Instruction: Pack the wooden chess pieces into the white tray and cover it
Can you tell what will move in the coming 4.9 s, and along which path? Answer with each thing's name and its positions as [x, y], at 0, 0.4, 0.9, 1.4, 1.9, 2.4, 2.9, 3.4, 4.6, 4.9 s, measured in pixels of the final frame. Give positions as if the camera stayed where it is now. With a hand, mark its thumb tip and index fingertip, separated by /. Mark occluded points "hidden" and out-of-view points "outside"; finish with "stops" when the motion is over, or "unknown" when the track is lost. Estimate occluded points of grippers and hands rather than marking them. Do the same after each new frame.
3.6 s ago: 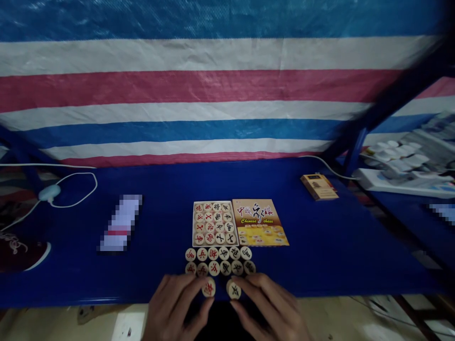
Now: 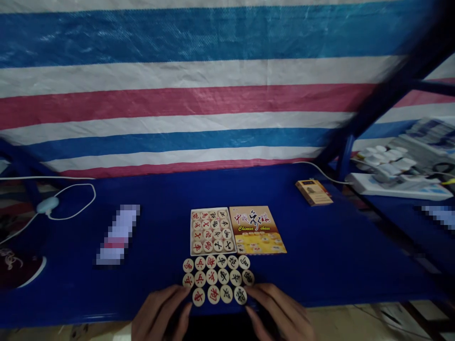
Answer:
right hand: [256, 310]/[247, 290] [236, 209]/[231, 206] [226, 203]/[222, 204] [222, 211]/[219, 207] [223, 210]/[219, 201] [217, 223]/[218, 219] [213, 227]/[220, 221] [215, 225]/[220, 220] [230, 207]/[229, 204] [241, 239]/[237, 220]

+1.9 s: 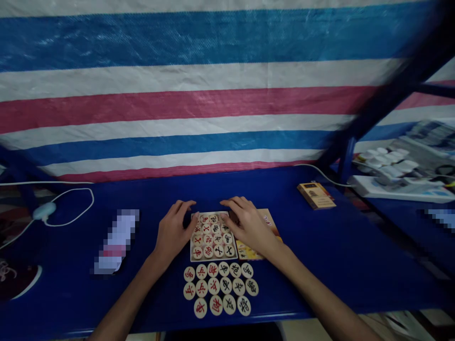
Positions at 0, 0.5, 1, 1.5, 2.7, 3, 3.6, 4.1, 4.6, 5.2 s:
left hand: [196, 213]/[197, 207] [206, 228]/[202, 225] [206, 231]/[202, 226] [208, 230]/[202, 228] [198, 218]/[198, 210] [196, 219]/[197, 208] [208, 310]/[199, 261] [211, 309]/[201, 259] [179, 305]/[173, 300] [182, 293]/[186, 278]
right hand: [225, 215]/[221, 206] [219, 229]/[221, 224] [216, 233]/[222, 227] [217, 231]/[222, 226] [233, 212]/[231, 210] [245, 246]/[240, 226] [240, 322]/[236, 273] [240, 315]/[237, 272] [258, 317]/[268, 298] [264, 300]/[257, 283]

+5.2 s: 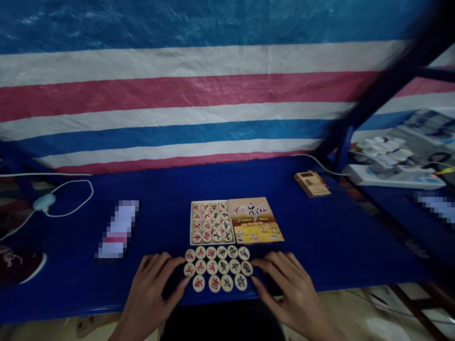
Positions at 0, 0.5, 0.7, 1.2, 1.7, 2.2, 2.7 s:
left hand: [182, 274]/[186, 261] [179, 254]/[182, 246] [187, 240]/[190, 239] [193, 224]/[194, 222] [206, 216]/[203, 220] [208, 216]/[206, 214] [204, 230]/[204, 221]
right hand: [259, 278]/[252, 264] [263, 264]/[255, 251] [260, 244]/[251, 228] [242, 229]/[235, 221] [217, 215]/[220, 213] [217, 215]/[220, 215] [215, 213]/[221, 217]

